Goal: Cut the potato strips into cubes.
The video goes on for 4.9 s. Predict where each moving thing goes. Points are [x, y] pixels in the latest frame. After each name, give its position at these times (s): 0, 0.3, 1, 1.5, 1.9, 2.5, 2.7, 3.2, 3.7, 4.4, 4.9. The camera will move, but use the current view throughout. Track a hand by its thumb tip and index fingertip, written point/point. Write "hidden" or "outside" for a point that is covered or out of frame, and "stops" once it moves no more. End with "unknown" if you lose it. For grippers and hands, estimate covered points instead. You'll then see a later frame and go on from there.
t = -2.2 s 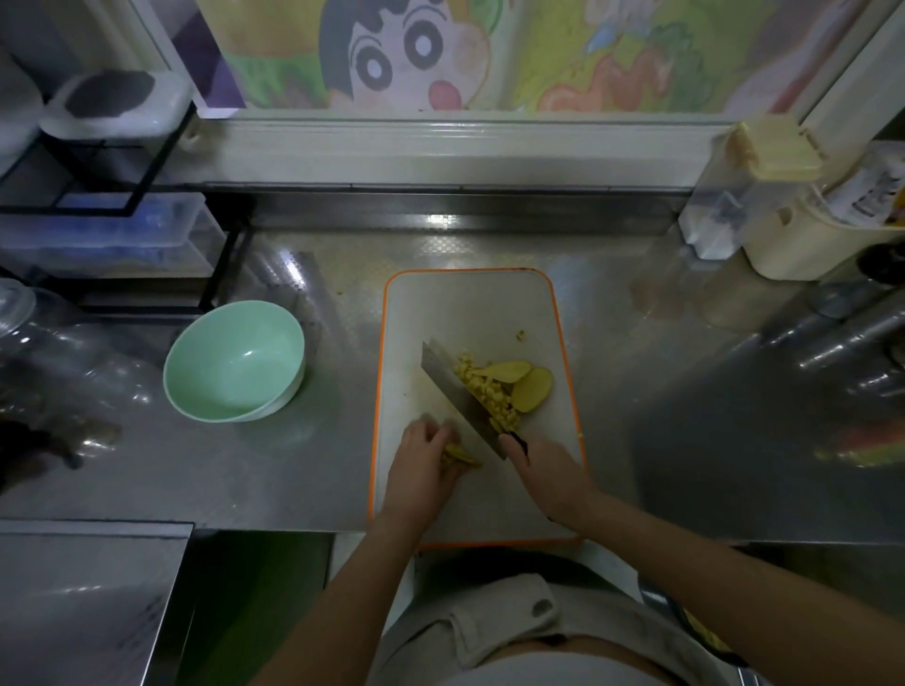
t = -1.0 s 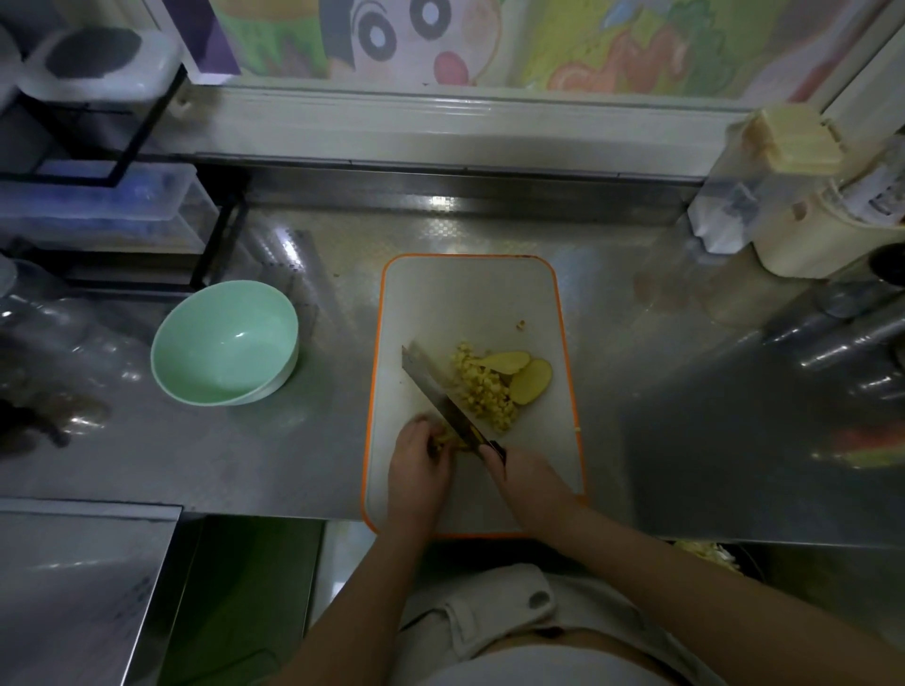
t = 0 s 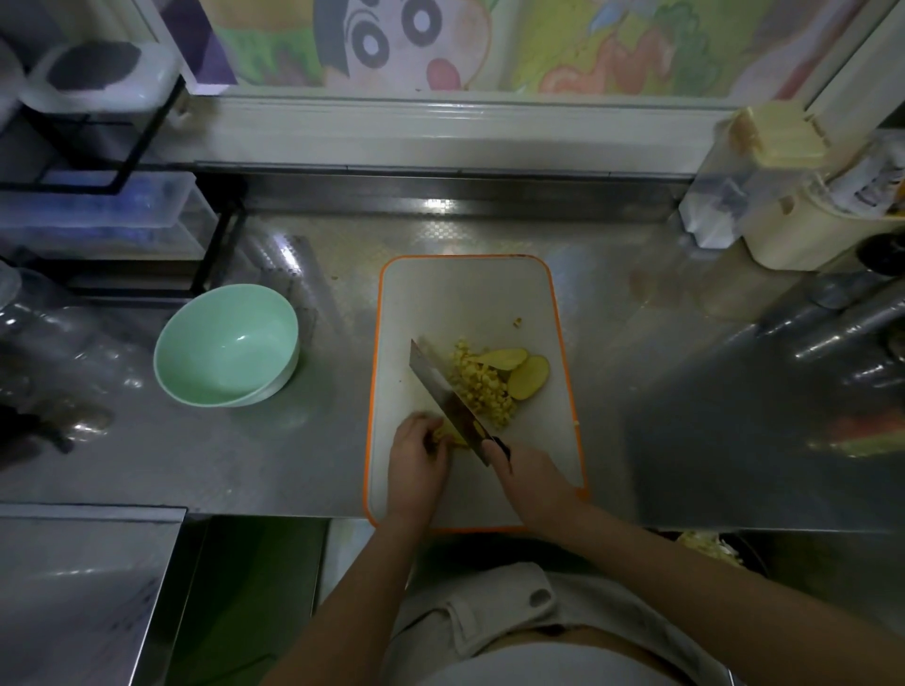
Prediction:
cleaver with black handle: [452, 405] [452, 401] [448, 400] [446, 398] [448, 404] [438, 399] [436, 402] [437, 400] [438, 391] [443, 400] [439, 403]
left hand: [441, 436]/[443, 419] [442, 436]/[443, 422] [441, 437]/[441, 422] [438, 433]/[440, 426] [436, 434]/[440, 428] [433, 436]/[437, 432] stops
right hand: [484, 439]/[490, 470] [481, 440]/[487, 474] [486, 434]/[495, 468] [486, 434]/[500, 477] [481, 437]/[491, 469] [473, 433]/[482, 461] [477, 429]/[484, 453] [477, 428]/[489, 461] [477, 423]/[486, 450] [482, 437]/[500, 473] [476, 439]/[489, 467]

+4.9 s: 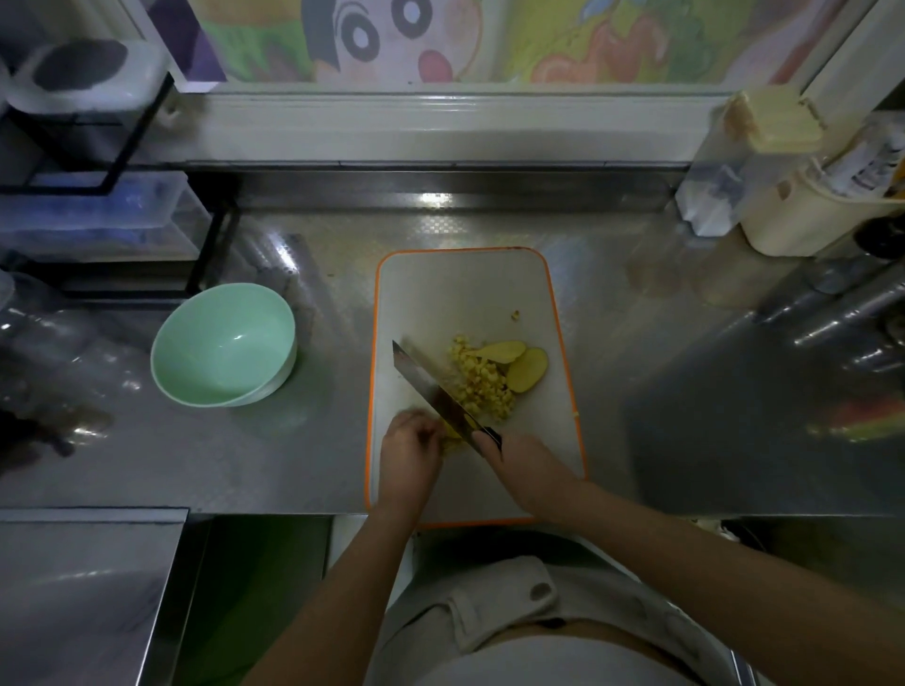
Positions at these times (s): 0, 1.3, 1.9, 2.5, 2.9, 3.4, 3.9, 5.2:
cleaver with black handle: [438, 397] [433, 388] [427, 394] [430, 388] [441, 372] [435, 392] stops
left hand: [431, 433]/[440, 433] [432, 434]/[433, 432] [433, 432]/[435, 432] [433, 436]/[435, 434] [433, 437]/[433, 435] [429, 439]/[432, 435] [429, 436]/[434, 433] [440, 456]/[433, 440]
right hand: [476, 432]/[489, 460] [469, 423]/[483, 452] [462, 432]/[477, 453] [472, 419]/[484, 446] [478, 411]/[494, 435] [472, 430]/[489, 461] [465, 437]/[479, 469] [472, 434]/[489, 466]

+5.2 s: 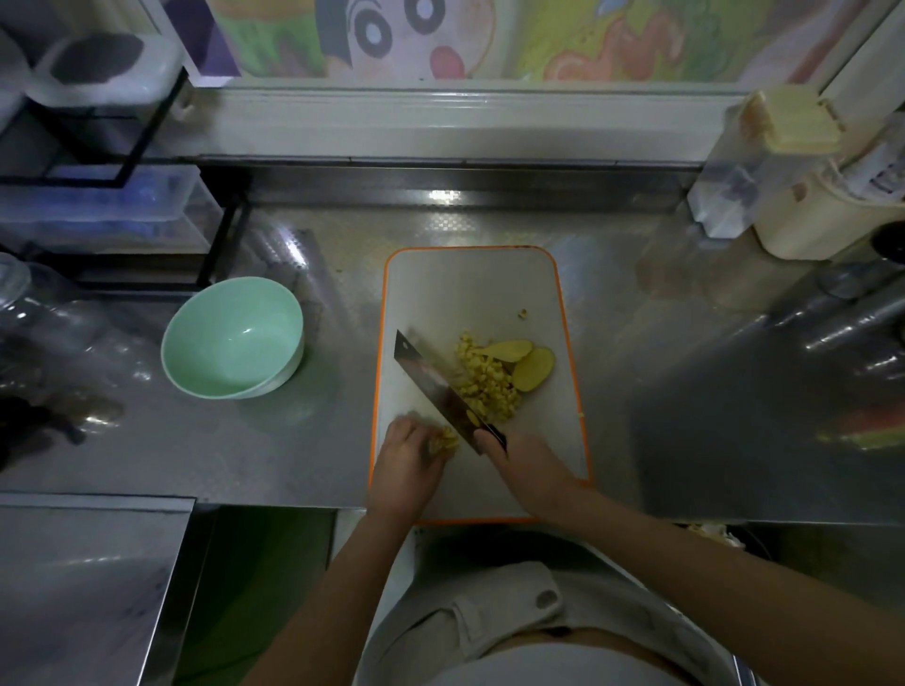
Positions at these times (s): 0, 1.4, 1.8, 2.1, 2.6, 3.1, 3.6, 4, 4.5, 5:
cleaver with black handle: [440, 393] [443, 379] [435, 386] [437, 393] [435, 388] [440, 371] [440, 384] [436, 389] [439, 367] [445, 385]
bunch of potato strips: [444, 441] [452, 428] [449, 431] [448, 433] [445, 430] [452, 422] [450, 427] hidden hidden hidden
left hand: [445, 454]/[438, 437] [447, 442]/[447, 425] [442, 443]/[438, 437] [441, 446]/[445, 442] [442, 441]/[446, 441] stops
right hand: [476, 432]/[493, 465] [481, 414]/[492, 442] [475, 423]/[486, 446] [472, 427]/[486, 454] [478, 420]/[487, 448] [478, 407]/[495, 433] [478, 422]/[488, 446] [471, 428]/[486, 449] [475, 405]/[492, 436] [481, 423]/[495, 452]

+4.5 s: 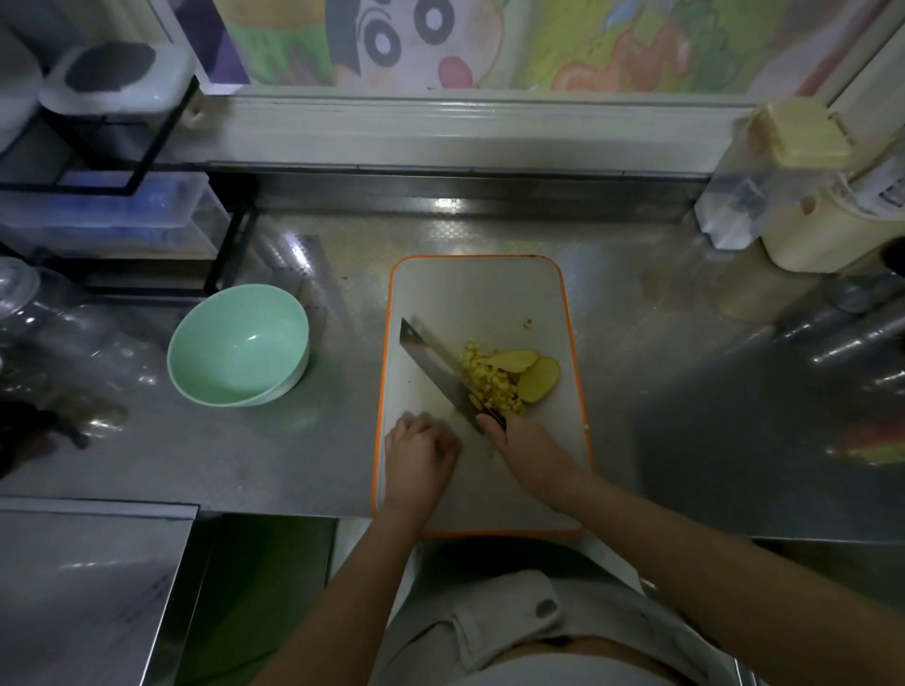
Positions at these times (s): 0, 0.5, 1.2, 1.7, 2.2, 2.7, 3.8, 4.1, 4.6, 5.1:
cleaver with black handle: [444, 378] [450, 396] [438, 398] [457, 389] [478, 370] [538, 327] [534, 325] [541, 327] [556, 324] [560, 325]
pile of diced potato: [491, 382] [491, 382] [491, 382] [491, 382] [487, 404] [538, 379] stops
narrow potato slice: [512, 361] [512, 361] [512, 361] [512, 361] [512, 361] [520, 357] [453, 362] hidden hidden hidden
left hand: [451, 441]/[452, 447] [448, 447]/[449, 452] [452, 448]/[455, 448] [440, 450]/[447, 447] [455, 434]/[460, 421] [518, 368]/[518, 333] [436, 381]/[428, 379] [481, 367]/[487, 357] [505, 366]/[505, 368] [497, 387]/[500, 381]
right hand: [479, 416]/[496, 447] [486, 434]/[500, 464] [480, 437]/[493, 464] [496, 431]/[507, 460] [517, 424]/[524, 455] [561, 382]/[560, 411] [553, 370]/[561, 408] [560, 370]/[562, 409] [574, 372]/[577, 409] [577, 375]/[579, 410]

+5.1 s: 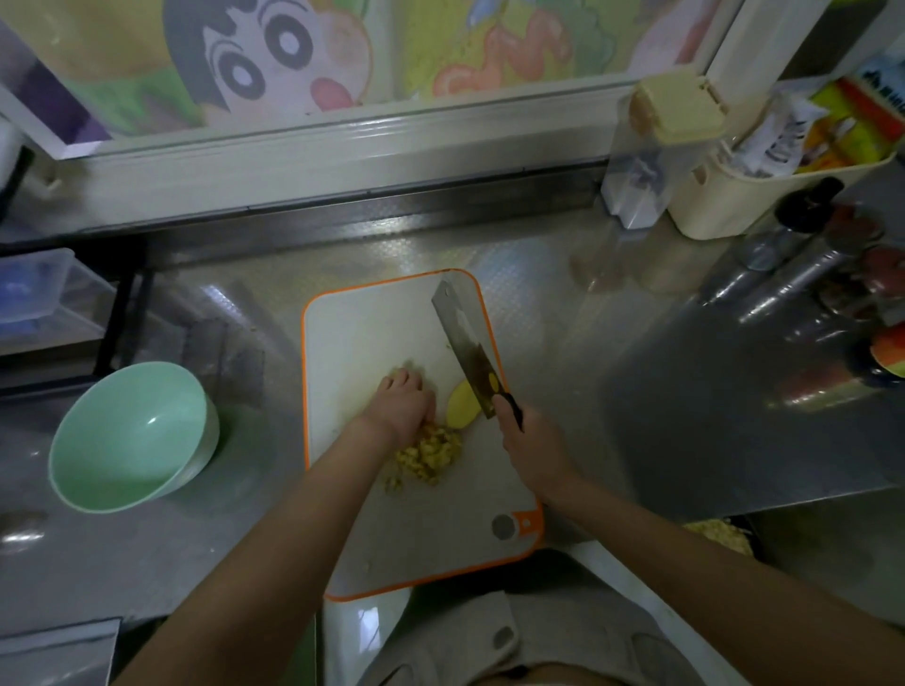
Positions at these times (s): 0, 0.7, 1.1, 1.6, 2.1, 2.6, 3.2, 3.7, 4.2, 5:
cleaver with black handle: [468, 349] [473, 347] [481, 345] [483, 347] [441, 350] [433, 359] [461, 362] [458, 362] [439, 364] [357, 368]
large oval potato slice: [462, 405] [462, 405] [462, 405] [474, 395] [361, 380] [338, 442] stops
left hand: [426, 418]/[430, 410] [410, 373]/[413, 365] [458, 387]/[452, 367] [451, 402]/[461, 380] [358, 398]/[352, 379] [402, 412]/[421, 391] [416, 399]/[435, 383] [425, 402]/[427, 392] [431, 393]/[409, 404] [338, 408]/[319, 405]
right hand: [495, 397]/[501, 436] [499, 393]/[508, 433] [506, 392]/[512, 432] [508, 396]/[510, 436] [470, 397]/[480, 435] [465, 407]/[474, 446] [488, 409]/[489, 443] [486, 410]/[491, 447] [470, 414]/[482, 454] [395, 413]/[416, 450]

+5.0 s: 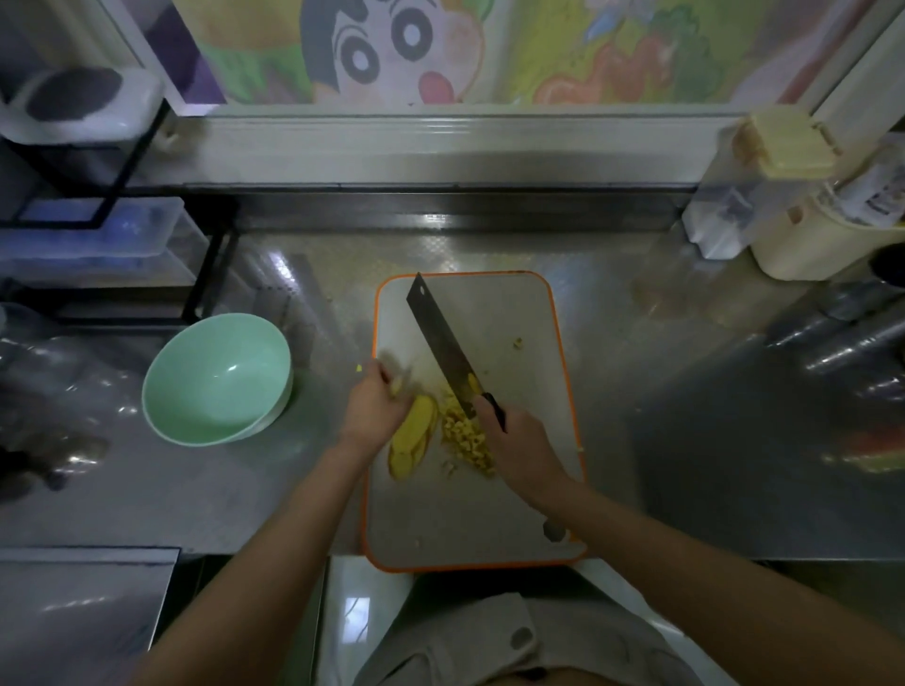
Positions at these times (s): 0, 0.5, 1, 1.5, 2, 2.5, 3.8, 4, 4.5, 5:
cleaver with black handle: [445, 348] [418, 331] [412, 323] [450, 333] [452, 356] [455, 387] [418, 454] [423, 448] [453, 413] [410, 512]
pile of diced potato: [467, 436] [467, 436] [467, 436] [467, 436] [467, 436] [467, 436] [467, 436] [467, 436] [488, 416] [479, 428]
large oval potato slice: [414, 423] [414, 423] [414, 423] [414, 409] [418, 408] [402, 410] [354, 375] [355, 397] [373, 427] [317, 422]
narrow potato slice: [404, 458] [404, 458] [404, 458] [403, 457] [399, 434] [394, 411] [342, 384] [342, 407] [361, 435] [304, 437]
left hand: [409, 386]/[391, 380] [355, 370]/[355, 365] [361, 364]/[357, 364] [438, 404]/[409, 385] [429, 425]/[401, 403] [414, 422]/[390, 408] [369, 378]/[359, 398] [370, 400]/[359, 418] [385, 430]/[376, 452] [330, 419]/[323, 434]
right hand: [474, 398]/[492, 436] [446, 379]/[459, 415] [444, 369]/[455, 404] [478, 379]/[492, 419] [482, 405]/[494, 446] [486, 434]/[498, 475] [461, 483]/[479, 517] [459, 482]/[476, 519] [489, 446]/[501, 480] [464, 517]/[492, 548]

